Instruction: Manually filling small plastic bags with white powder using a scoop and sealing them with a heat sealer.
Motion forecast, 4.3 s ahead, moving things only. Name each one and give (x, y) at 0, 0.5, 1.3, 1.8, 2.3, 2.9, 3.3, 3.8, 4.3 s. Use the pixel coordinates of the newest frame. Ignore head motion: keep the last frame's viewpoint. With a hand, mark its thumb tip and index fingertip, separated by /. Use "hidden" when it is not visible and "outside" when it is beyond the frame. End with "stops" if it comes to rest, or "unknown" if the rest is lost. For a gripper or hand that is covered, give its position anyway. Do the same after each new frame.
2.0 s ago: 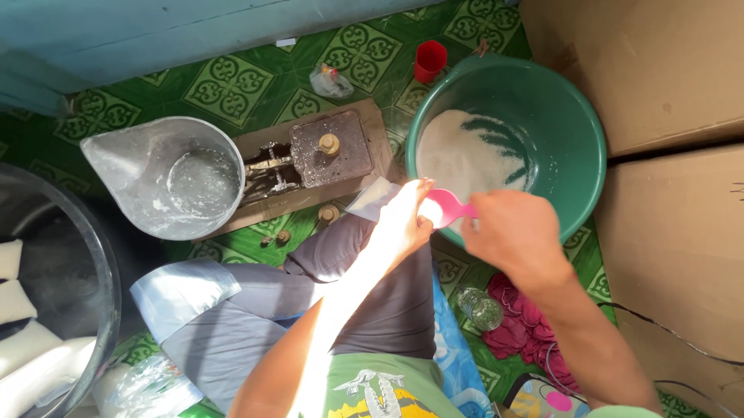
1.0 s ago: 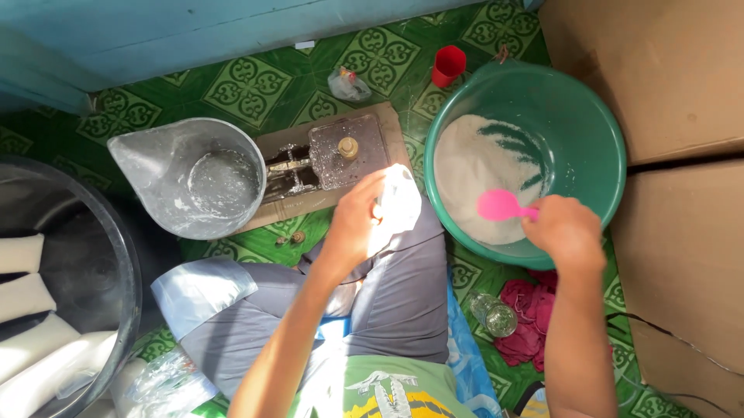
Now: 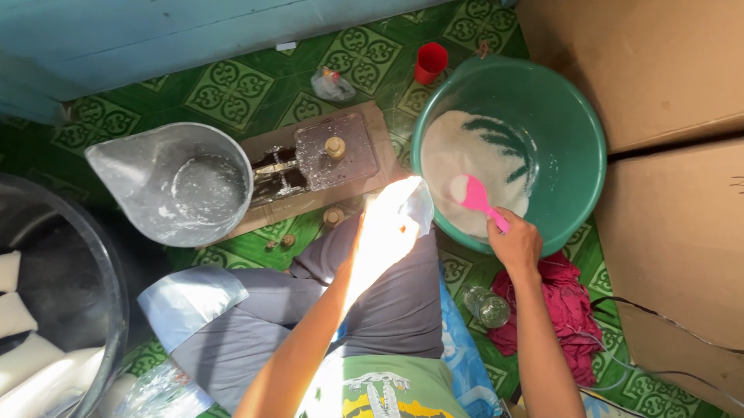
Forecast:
pink plastic scoop: (480, 201) (504, 202) (461, 210) (466, 207) (502, 198) (456, 195) (469, 207) stops
small clear plastic bag of white powder: (412, 207) (382, 212) (381, 210) (379, 207) (406, 203) (380, 224) (303, 245) (151, 271) (56, 247)
left hand: (411, 218)/(414, 186) (422, 214)/(430, 176) (423, 223)/(432, 185) (394, 209)/(402, 218) (412, 211)/(409, 188) (364, 252)/(371, 199) (300, 273)/(295, 218) (142, 307)/(131, 245) (19, 259)/(28, 217)
right hand: (495, 219)/(498, 210) (539, 218)/(540, 204) (488, 216)/(492, 205) (500, 209)/(508, 216) (531, 214)/(526, 205) (455, 189)/(474, 183) (348, 213)/(339, 187) (166, 227)/(145, 225) (60, 191)/(48, 197)

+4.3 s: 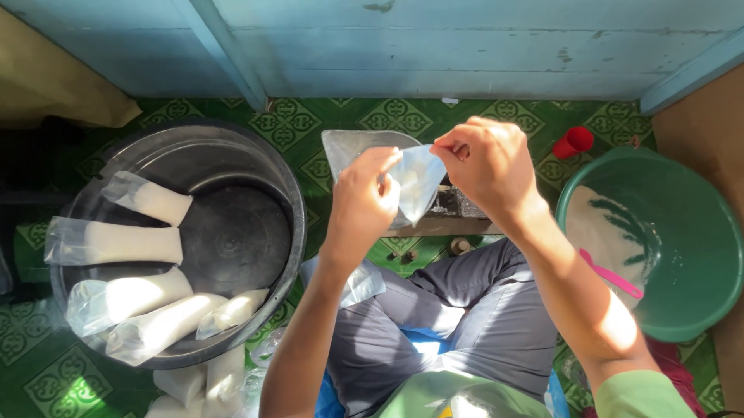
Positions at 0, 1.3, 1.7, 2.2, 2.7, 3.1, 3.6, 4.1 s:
small clear plastic bag of white powder: (415, 181) (440, 177) (431, 175) (436, 177) (435, 175) (433, 175) (422, 183) (422, 183)
left hand: (386, 182)/(403, 157) (437, 181)/(442, 157) (435, 185)/(437, 149) (448, 194)/(442, 169) (441, 191)/(439, 190) (441, 194)/(439, 192) (436, 214)/(432, 197) (410, 299)/(407, 278)
right hand: (446, 145)/(440, 146) (462, 167)/(458, 166) (442, 178)/(450, 174) (460, 170)/(466, 156) (462, 162)/(463, 159) (456, 157)/(460, 161) (441, 173)/(445, 168) (448, 174)/(446, 170)

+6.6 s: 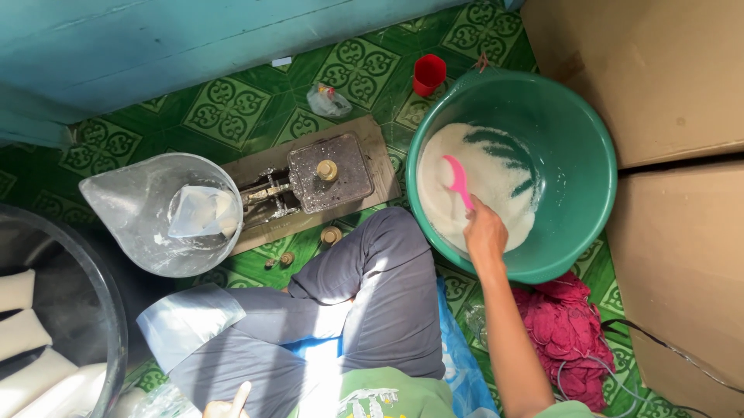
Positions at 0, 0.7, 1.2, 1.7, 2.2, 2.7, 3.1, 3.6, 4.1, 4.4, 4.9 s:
pink plastic scoop: (459, 183) (471, 194) (458, 195) (366, 215) (138, 285) (48, 284) (21, 277) (41, 273) (68, 271) (72, 275) (47, 283)
left hand: (245, 393)/(246, 410) (247, 393)/(252, 407) (249, 388)/outside (245, 395)/outside (233, 407)/outside (253, 395)/outside (267, 383)/(242, 415) (236, 403)/outside (229, 408)/outside (221, 414)/outside (217, 417)/outside
right hand: (476, 221)/(471, 196) (484, 227)/(486, 217) (473, 225)/(484, 208) (427, 230)/(431, 205) (251, 257)/(250, 233) (168, 250)/(182, 223) (140, 242)/(161, 222) (147, 235)/(163, 217) (159, 234)/(175, 222) (161, 235)/(173, 221) (147, 240)/(163, 226)

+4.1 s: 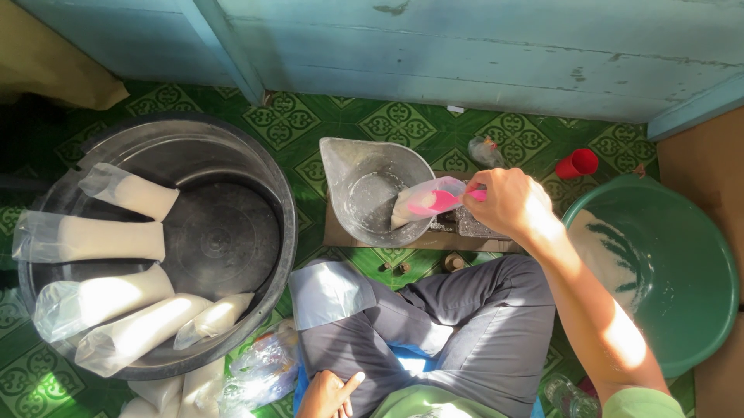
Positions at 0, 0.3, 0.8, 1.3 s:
pink plastic scoop: (448, 200) (442, 203) (441, 200) (471, 194)
right hand: (471, 202)/(475, 199) (467, 204)/(470, 197) (467, 203)/(472, 198) (502, 202)/(508, 193)

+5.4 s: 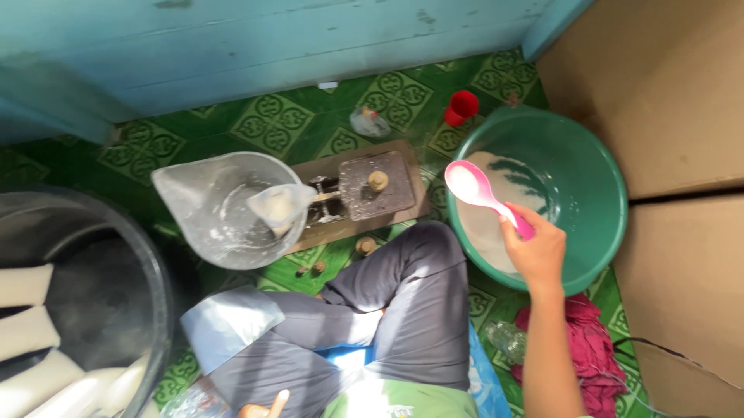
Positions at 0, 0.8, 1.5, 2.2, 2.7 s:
pink plastic scoop: (482, 195) (331, 220) (281, 212) (263, 211) (254, 222)
right hand: (506, 223)/(512, 207) (362, 230)/(361, 209) (314, 216)/(315, 198) (286, 206)/(296, 193) (274, 202)/(294, 204)

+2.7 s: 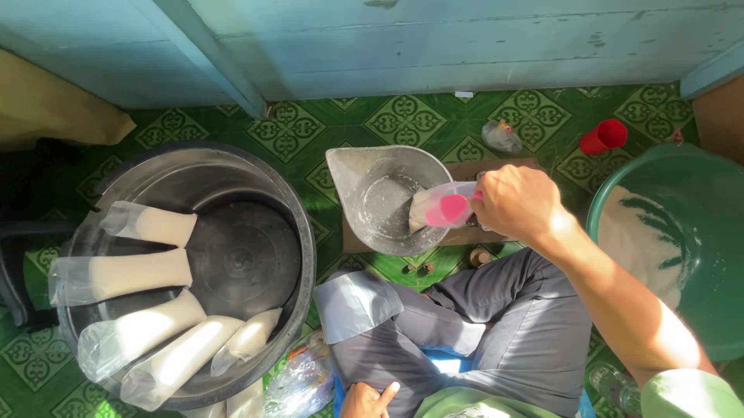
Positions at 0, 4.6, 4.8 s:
pink plastic scoop: (456, 208) (722, 238) (708, 230)
right hand: (484, 193)/(502, 198) outside outside

